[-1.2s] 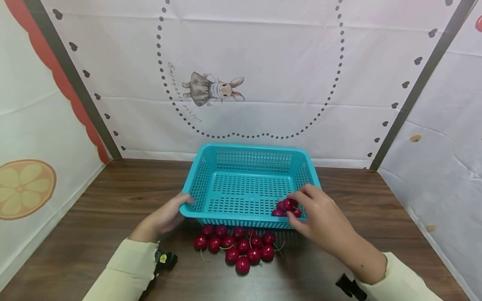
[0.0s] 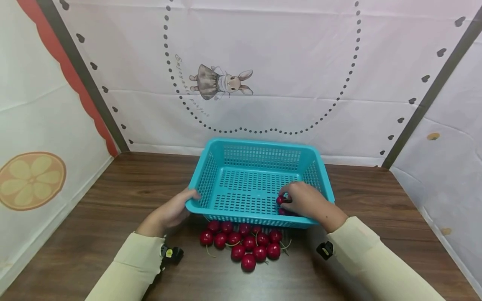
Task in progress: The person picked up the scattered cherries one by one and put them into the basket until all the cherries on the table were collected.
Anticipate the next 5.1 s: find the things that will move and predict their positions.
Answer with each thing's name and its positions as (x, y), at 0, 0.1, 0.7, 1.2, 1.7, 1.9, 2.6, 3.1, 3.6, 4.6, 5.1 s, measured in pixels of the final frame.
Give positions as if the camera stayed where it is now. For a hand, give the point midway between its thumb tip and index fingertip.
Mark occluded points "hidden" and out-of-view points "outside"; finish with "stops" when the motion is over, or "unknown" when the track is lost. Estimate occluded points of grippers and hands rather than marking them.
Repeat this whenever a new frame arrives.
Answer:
red cherry: (281, 200) (280, 201) (281, 203) (280, 204) (276, 208) stops
red cherry: (273, 251) (273, 251) (273, 251) (273, 251) (273, 251) (273, 251) (273, 251) (270, 252) (272, 252) (274, 258) (276, 261)
right hand: (269, 201) (268, 201) (269, 203) (268, 203) (268, 196) (270, 193) (259, 238) (254, 252) (257, 255) (262, 264) (263, 264)

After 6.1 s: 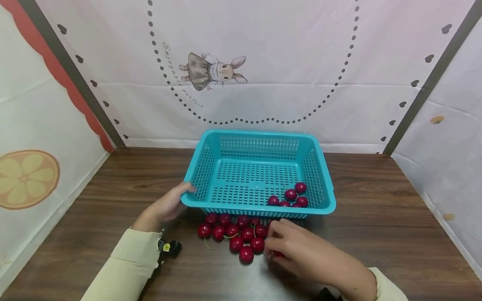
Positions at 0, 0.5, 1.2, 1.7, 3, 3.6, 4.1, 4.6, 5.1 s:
red cherry: (276, 253) (291, 196) (290, 184) (287, 190) (285, 192) (284, 194) (284, 196) stops
right hand: (258, 257) (269, 198) (271, 187) (269, 191) (269, 196) (268, 196) (270, 199) (269, 193) (270, 180)

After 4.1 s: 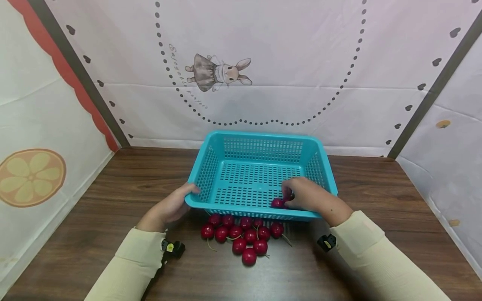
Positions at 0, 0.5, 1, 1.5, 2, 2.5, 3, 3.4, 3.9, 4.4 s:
red cherry: (276, 230) (276, 230) (276, 230) (276, 230) (276, 230) hidden hidden hidden (277, 241) (277, 242)
right hand: (273, 201) (272, 195) (273, 182) (266, 212) (259, 236) (259, 240) (265, 240) (266, 240) (267, 238) (268, 244)

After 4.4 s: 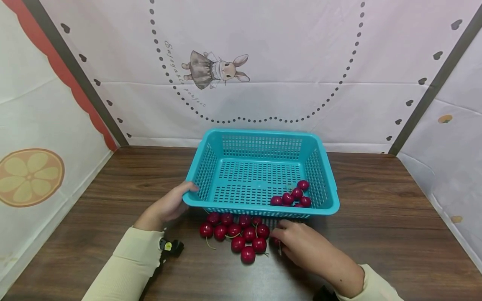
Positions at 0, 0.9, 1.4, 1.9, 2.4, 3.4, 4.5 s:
red cherry: (276, 241) (275, 243) (272, 242) (270, 227) (284, 189) (295, 190) (291, 200)
right hand: (267, 243) (263, 244) (259, 243) (257, 227) (271, 190) (279, 193) (325, 154)

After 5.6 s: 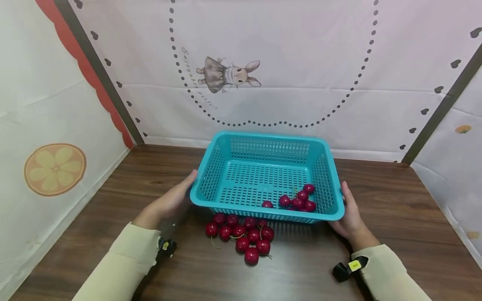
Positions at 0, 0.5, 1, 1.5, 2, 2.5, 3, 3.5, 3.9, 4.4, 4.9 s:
red cherry: (212, 230) (212, 230) (214, 231) (217, 233) (220, 235) (222, 201) (217, 170) (226, 177) (224, 186) (224, 189) (224, 190)
left hand: (193, 171) (190, 218) (204, 231) (206, 234) (214, 236) (218, 203) (212, 173) (221, 181) (220, 187) stops

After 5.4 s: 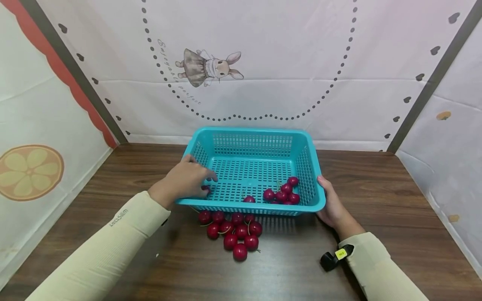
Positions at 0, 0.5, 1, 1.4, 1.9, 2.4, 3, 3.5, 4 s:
red cherry: (205, 217) (205, 217) (205, 217) (205, 217) (206, 219) (206, 219) (206, 222) (217, 216) (218, 180)
left hand: (206, 186) (198, 167) (189, 208) (194, 221) (195, 220) (194, 218) (197, 224) (207, 216) (207, 185)

